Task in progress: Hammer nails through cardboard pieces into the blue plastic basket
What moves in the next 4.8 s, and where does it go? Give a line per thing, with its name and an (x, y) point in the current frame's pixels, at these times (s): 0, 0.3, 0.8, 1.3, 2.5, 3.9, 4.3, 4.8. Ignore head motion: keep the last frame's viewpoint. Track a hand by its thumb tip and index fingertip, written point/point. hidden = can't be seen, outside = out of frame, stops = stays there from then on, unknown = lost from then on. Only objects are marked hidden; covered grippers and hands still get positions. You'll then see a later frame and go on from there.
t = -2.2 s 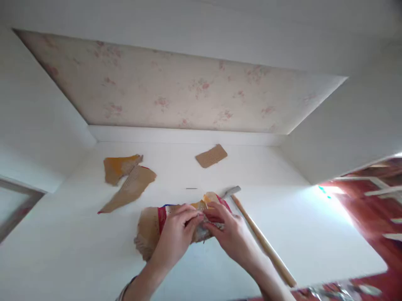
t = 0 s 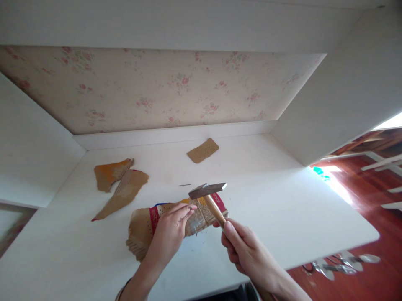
wooden-handled hammer: (220, 217) (218, 220) (215, 223) (219, 226) (217, 228) (233, 211) (221, 214) (219, 220)
perforated cardboard with red stripes: (178, 220) (179, 220) (178, 219) (177, 219) (176, 221) (171, 220) (162, 222) (145, 231)
thin metal nail: (193, 207) (193, 207) hidden hidden hidden (179, 207) (167, 208) (123, 225)
left hand: (191, 210)/(198, 210) (191, 208)/(197, 211) (190, 210)/(197, 212) (191, 211)/(198, 214) (188, 213)/(197, 217) (177, 210)/(183, 210) (166, 213)/(172, 211) (126, 232)/(135, 221)
right hand: (223, 219)/(228, 245) (221, 221)/(226, 245) (221, 227)/(227, 252) (225, 231)/(230, 258) (224, 232)/(222, 254) (216, 206)/(226, 211) (206, 206)/(216, 212) (204, 210)/(214, 214)

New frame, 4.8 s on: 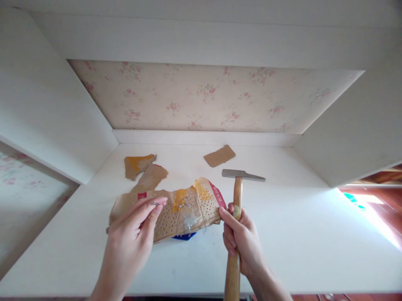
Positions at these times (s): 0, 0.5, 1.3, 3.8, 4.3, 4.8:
wooden-handled hammer: (237, 217) (231, 219) (231, 218) hidden hidden (231, 228)
perforated cardboard with red stripes: (172, 213) (176, 217) (181, 215) stops
thin metal nail: (158, 203) (186, 208) (192, 207) hidden hidden hidden
left hand: (161, 209)/(166, 202) (186, 212)/(191, 212) (190, 212)/(196, 210) (186, 213)/(194, 217) (185, 213)/(194, 216) (186, 210)/(192, 210)
right hand: (222, 206)/(230, 213) (218, 211)/(225, 220) (219, 208)/(226, 216) unknown

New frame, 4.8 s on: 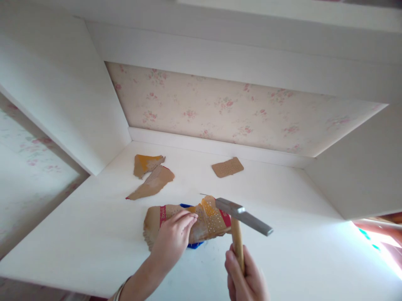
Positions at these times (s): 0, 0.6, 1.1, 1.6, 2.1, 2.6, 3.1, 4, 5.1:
wooden-handled hammer: (238, 247) (244, 232) (263, 236) (278, 248) (283, 249) (268, 245) (269, 244) (264, 240) (230, 239)
perforated cardboard with red stripes: (187, 224) (188, 225) (198, 224) (209, 228) (215, 225) (209, 223) stops
thin metal nail: hidden (191, 212) (187, 207) (197, 211) (210, 210) (208, 207) (210, 208) hidden hidden
left hand: (192, 219)/(198, 220) (196, 215)/(196, 218) (191, 211)/(192, 213) (198, 215)/(203, 215) (210, 213)/(214, 214) (209, 209)/(212, 214) (210, 210)/(213, 216) (209, 211)/(213, 217) (207, 212)/(211, 217)
right hand: (228, 248)/(228, 262) (231, 223)/(236, 232) (246, 226)/(253, 235) (260, 237)/(267, 247) (265, 236)/(273, 248) (255, 231)/(261, 243) (256, 231)/(260, 243) (256, 241)/(256, 256) (223, 244)/(229, 259)

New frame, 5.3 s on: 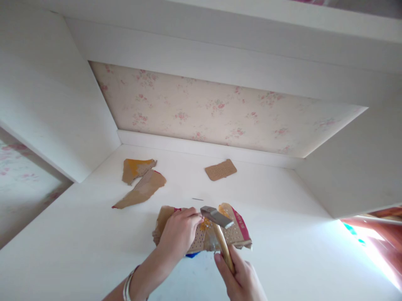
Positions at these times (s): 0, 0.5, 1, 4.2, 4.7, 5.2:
wooden-handled hammer: (224, 247) (230, 247) (232, 244) (263, 258) (257, 251) (257, 252)
thin metal nail: (198, 199) (198, 199) (198, 199) hidden (200, 212) (204, 221)
left hand: (199, 219)/(203, 224) (203, 223)/(205, 219) (203, 227)/(202, 213) (189, 190)/(191, 194) (197, 211)/(200, 213) (206, 223)/(205, 216)
right hand: (215, 255)/(221, 270) (220, 254)/(231, 272) (224, 254)/(237, 273) (251, 248)/(245, 254) (246, 234)/(248, 246) (243, 237)/(247, 250)

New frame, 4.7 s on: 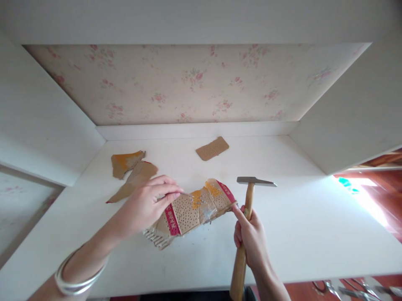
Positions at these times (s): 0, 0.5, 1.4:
thin metal nail: (183, 193) (190, 200) (198, 201)
left hand: (178, 192)/(183, 194) (191, 202)/(191, 195) (197, 203)/(199, 205)

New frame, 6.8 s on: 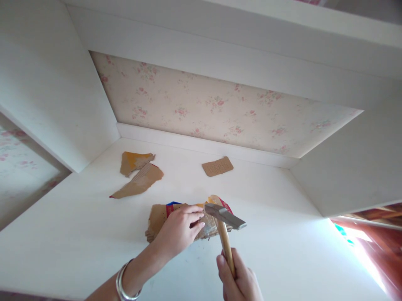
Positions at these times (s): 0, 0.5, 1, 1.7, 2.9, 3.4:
wooden-handled hammer: hidden (217, 243) (217, 244) (218, 246) (251, 237) (250, 235)
perforated cardboard with red stripes: (190, 221) (189, 220) (188, 219) (187, 221) (192, 225) (191, 229)
left hand: (203, 223)/(207, 215) (203, 226)/(204, 214) (201, 225)/(203, 205) (202, 224)/(203, 205) (161, 237)/(156, 238) (162, 244)/(151, 251)

